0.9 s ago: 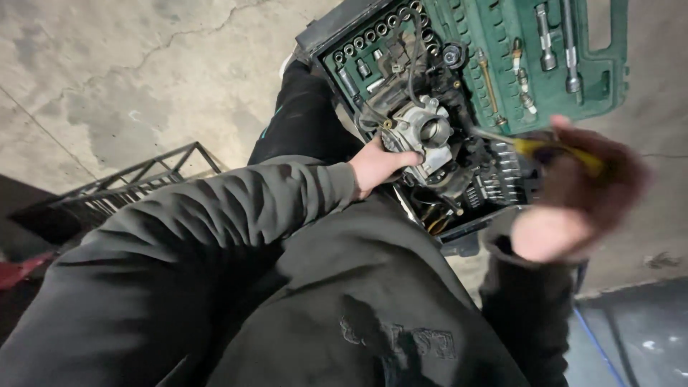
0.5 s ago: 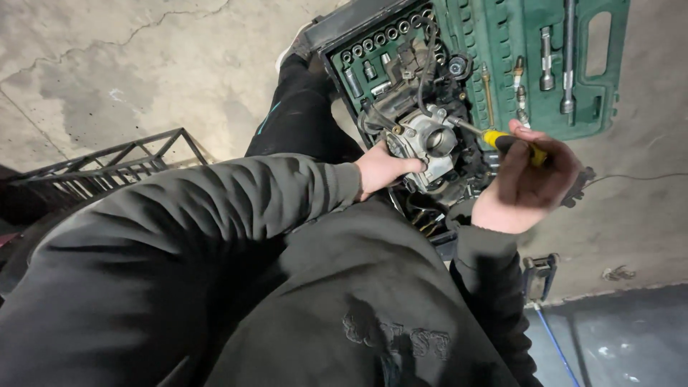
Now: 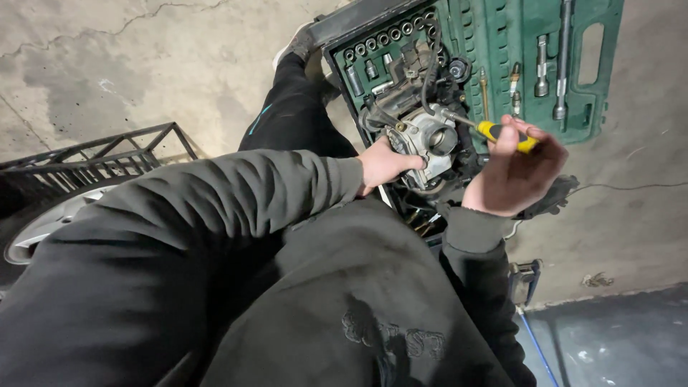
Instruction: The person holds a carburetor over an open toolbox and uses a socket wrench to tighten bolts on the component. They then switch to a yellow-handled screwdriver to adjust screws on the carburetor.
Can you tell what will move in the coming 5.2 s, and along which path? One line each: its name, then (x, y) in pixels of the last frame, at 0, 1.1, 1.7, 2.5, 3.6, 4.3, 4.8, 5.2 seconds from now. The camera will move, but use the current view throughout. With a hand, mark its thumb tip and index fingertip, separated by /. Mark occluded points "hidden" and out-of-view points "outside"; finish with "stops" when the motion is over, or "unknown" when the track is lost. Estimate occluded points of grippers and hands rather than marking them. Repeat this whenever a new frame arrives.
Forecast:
yellow and black handled screwdriver: (490, 130) (485, 130) (488, 127) (487, 131) (452, 150) (454, 154) (444, 153) (442, 154)
left hand: (424, 162)/(414, 141) (423, 163)/(403, 147) (425, 162)/(400, 143) (424, 163)/(413, 143) (426, 164)/(410, 144) (427, 165)/(419, 145) (426, 164)/(411, 146) (426, 165)/(402, 144)
right hand: (514, 131)/(531, 129) (510, 144)/(548, 128) (509, 125)/(528, 110) (500, 139)/(541, 128) (465, 152)/(502, 153) (465, 147)/(501, 160) (455, 164)/(488, 150) (463, 171)/(492, 149)

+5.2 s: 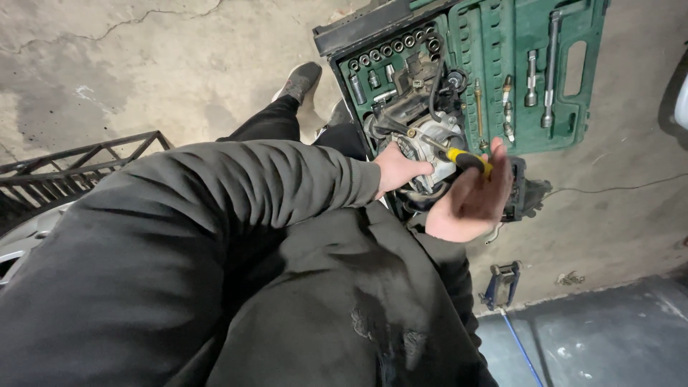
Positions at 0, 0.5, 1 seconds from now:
right hand: (476, 172)/(505, 151) (478, 170)/(511, 148) (464, 164)/(504, 154)

